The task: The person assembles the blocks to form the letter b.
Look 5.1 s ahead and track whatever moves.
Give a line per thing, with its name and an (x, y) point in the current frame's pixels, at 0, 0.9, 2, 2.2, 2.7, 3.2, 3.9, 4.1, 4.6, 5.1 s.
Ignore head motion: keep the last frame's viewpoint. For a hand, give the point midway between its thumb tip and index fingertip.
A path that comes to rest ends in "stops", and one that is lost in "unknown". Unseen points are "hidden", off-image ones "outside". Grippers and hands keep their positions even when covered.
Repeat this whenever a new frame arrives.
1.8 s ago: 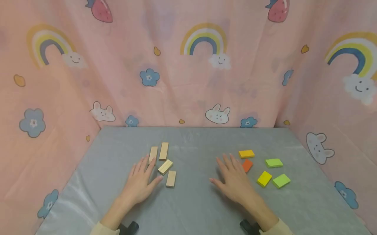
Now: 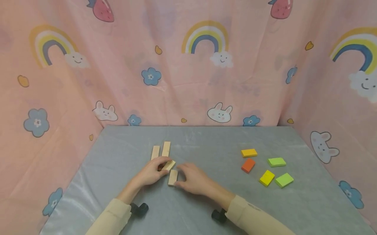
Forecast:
plain wooden block: (173, 178) (181, 180) (200, 189) stops
pale striped wooden block: (169, 166) (168, 168) (168, 168) (168, 168) (169, 169) (170, 169) (182, 172) (185, 172) (192, 170) (197, 173)
left hand: (177, 164) (176, 166) (177, 167) (177, 167) (176, 168) (178, 168) (189, 171) (192, 171) (199, 170) (205, 171)
right hand: (181, 175) (186, 179) (206, 189) (208, 189) (208, 191) stops

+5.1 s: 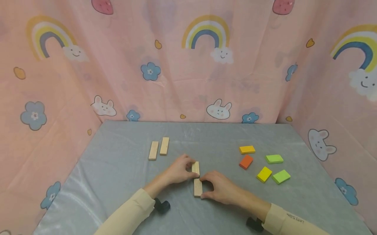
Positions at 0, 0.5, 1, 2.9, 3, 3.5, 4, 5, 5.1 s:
left hand: (203, 168) (202, 168) (203, 169) (168, 142) (166, 142) (162, 146) (162, 150) (166, 147) (167, 147)

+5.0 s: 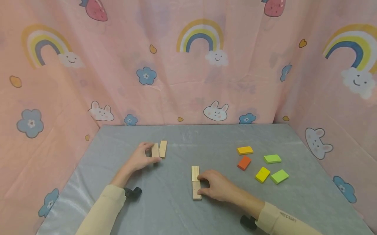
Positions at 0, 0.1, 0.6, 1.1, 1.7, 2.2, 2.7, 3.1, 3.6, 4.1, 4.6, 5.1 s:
plain wooden block: (155, 151) (156, 151) (165, 151) (174, 152) (186, 151) (192, 152) (194, 155) stops
left hand: (164, 150) (165, 150) (173, 150) (183, 151) (194, 150) (200, 151) (202, 154) (201, 154) (201, 154) (200, 156) stops

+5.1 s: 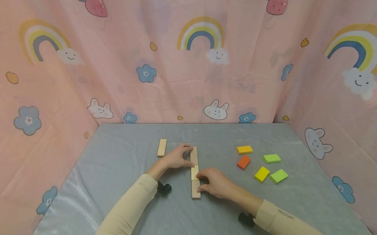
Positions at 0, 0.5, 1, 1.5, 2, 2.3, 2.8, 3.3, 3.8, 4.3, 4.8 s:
left hand: (199, 156) (199, 156) (199, 156) (197, 153) (184, 144) (176, 140) (171, 143) (171, 146) (170, 146) (171, 146) (175, 145)

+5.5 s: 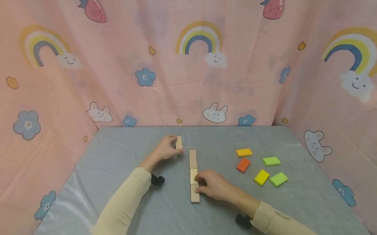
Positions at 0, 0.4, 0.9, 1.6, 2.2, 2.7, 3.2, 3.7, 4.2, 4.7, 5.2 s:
plain wooden block: (179, 144) (186, 142) (191, 140) stops
left hand: (186, 143) (192, 141) (197, 139) (199, 144) (199, 142) (199, 147) (200, 152) unknown
right hand: (200, 186) (200, 186) (200, 186) (200, 187) (200, 186) (204, 185) (212, 183) (227, 176) (240, 167) (246, 162) (246, 164)

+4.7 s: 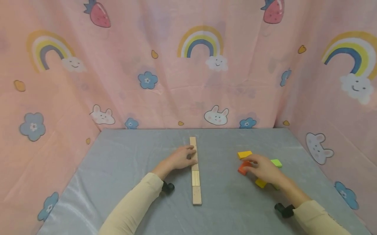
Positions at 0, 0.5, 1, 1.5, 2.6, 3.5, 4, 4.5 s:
red-orange block: (244, 168) (243, 167) (242, 167) (239, 167) (215, 160) (205, 160) stops
right hand: (247, 164) (247, 166) (246, 166) (245, 167) (221, 159) (211, 159) (215, 160) (227, 165)

